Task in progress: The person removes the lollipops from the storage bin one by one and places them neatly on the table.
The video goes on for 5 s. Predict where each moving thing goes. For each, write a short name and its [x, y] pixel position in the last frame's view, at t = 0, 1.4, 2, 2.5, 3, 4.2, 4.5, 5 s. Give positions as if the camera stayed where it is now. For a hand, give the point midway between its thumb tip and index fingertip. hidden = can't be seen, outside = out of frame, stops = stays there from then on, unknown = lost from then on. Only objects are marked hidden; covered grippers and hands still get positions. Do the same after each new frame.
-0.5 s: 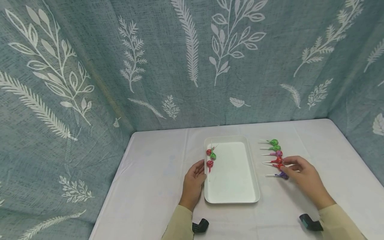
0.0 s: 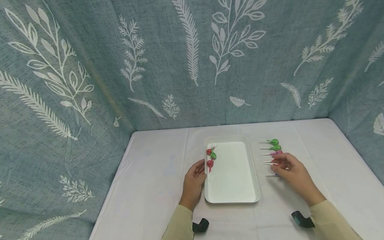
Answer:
right hand: [262, 160] [225, 158] [214, 154] [211, 152] [209, 151] [200, 164] [201, 163] [202, 160]

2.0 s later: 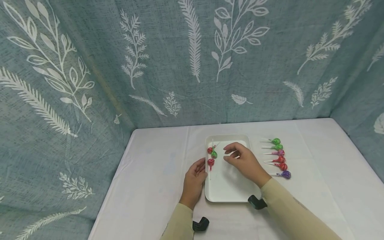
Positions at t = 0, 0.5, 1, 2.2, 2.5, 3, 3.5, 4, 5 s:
red lollipop: [211, 163] [211, 163] [211, 163] [210, 164] [211, 164] [212, 163] [213, 163] [215, 155] [228, 149]
right hand: [216, 153] [213, 150] [211, 150] [201, 162] [202, 162] [203, 158] [204, 158] [205, 152] [219, 148]

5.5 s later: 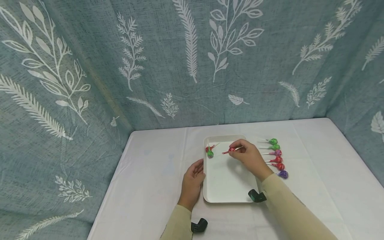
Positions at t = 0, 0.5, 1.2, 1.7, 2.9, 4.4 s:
red lollipop: [230, 151] [237, 148] [247, 150] [252, 154] [264, 156] [285, 164]
right hand: [221, 149] [227, 149] [235, 149] [239, 152] [251, 154] [271, 163]

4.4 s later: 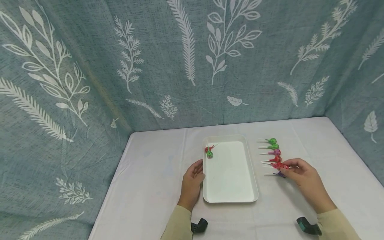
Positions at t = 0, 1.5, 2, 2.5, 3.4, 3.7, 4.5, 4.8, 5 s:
red lollipop: [281, 167] [285, 183] [285, 183] [284, 182] [283, 176] stops
right hand: [270, 164] [274, 179] [275, 179] [277, 176] [265, 163] [254, 160] [227, 154] [219, 151] [217, 149]

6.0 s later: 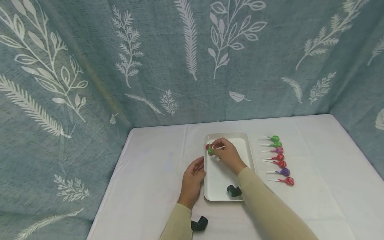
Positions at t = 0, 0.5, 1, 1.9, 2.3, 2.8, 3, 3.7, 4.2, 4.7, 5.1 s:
green lollipop: [210, 151] [209, 150] [209, 152] [211, 150] [212, 149] [214, 142] [216, 141] [223, 145] [232, 147] [240, 149] [247, 152]
right hand: [204, 146] [202, 149] [202, 151] [203, 150] [202, 148] [207, 140] [209, 140] [216, 144] [225, 144] [233, 146] [240, 149]

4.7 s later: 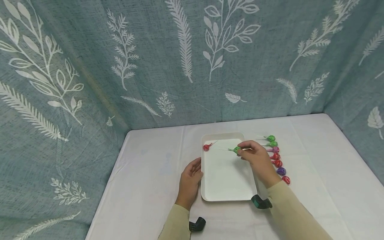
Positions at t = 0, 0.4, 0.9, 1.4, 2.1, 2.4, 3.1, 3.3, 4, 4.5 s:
green lollipop: [236, 150] [243, 153] [252, 158] [258, 164] [268, 172] [274, 173] [288, 178] [289, 179] [286, 184] [286, 184]
right hand: [228, 148] [235, 151] [245, 156] [250, 161] [259, 168] [264, 170] [278, 174] [279, 175] [278, 179] [277, 179]

